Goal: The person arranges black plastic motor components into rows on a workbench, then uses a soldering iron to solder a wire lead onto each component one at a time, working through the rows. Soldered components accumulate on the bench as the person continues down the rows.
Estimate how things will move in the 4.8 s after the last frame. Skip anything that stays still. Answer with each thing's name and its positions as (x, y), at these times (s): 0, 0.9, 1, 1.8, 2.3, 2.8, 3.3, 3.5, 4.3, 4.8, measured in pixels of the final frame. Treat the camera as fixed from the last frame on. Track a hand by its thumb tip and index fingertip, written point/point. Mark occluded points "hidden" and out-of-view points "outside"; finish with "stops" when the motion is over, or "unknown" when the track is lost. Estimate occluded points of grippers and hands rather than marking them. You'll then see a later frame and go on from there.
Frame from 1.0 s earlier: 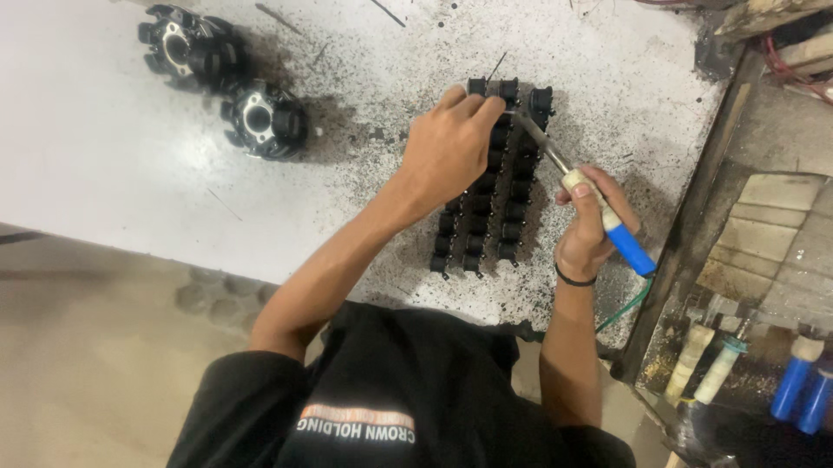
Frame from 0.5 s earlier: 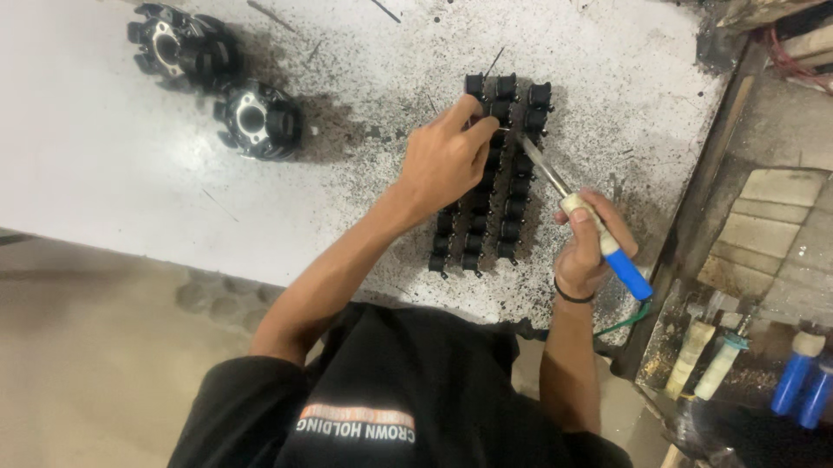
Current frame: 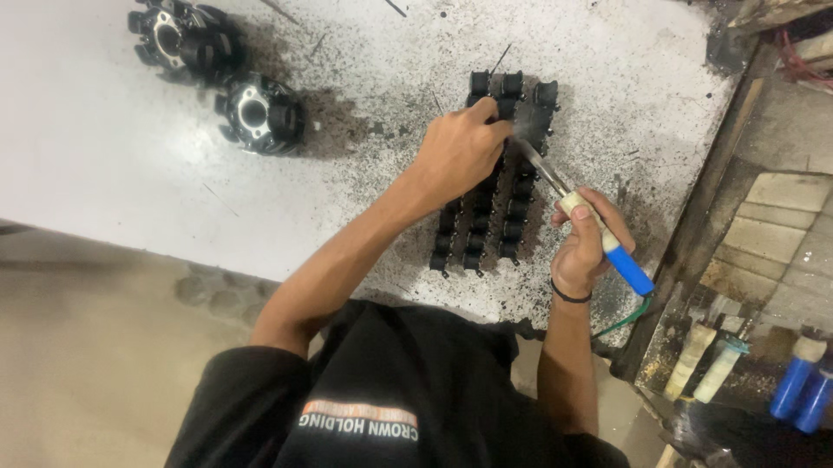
left hand: (497, 141)/(513, 128) (496, 137)/(505, 127) (503, 132)/(504, 126) (490, 164)/(495, 154) (491, 169)/(502, 156) (490, 165)/(500, 155) (496, 161)/(504, 149) (492, 163)/(490, 149) (484, 192)/(495, 183) (484, 186)/(492, 181)
right hand: (583, 209)/(584, 189) (586, 208)/(586, 188) (586, 208)/(584, 188) (576, 240)/(578, 217) (578, 237)/(578, 218) (575, 244)/(579, 222) (570, 242)/(573, 221) (604, 254)/(608, 231) (568, 264)/(568, 243) (565, 268)/(567, 248)

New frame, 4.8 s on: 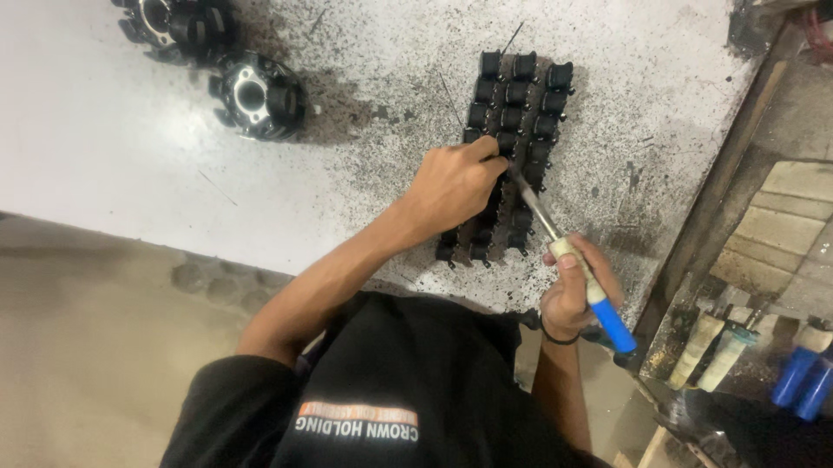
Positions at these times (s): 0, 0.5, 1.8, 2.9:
left hand: (491, 173)/(499, 168) (492, 176)/(495, 163) (481, 202)/(496, 187) (478, 224)/(488, 210)
right hand: (573, 258)/(576, 237) (606, 264)/(611, 241) (571, 277)/(573, 255) (561, 300)/(565, 280)

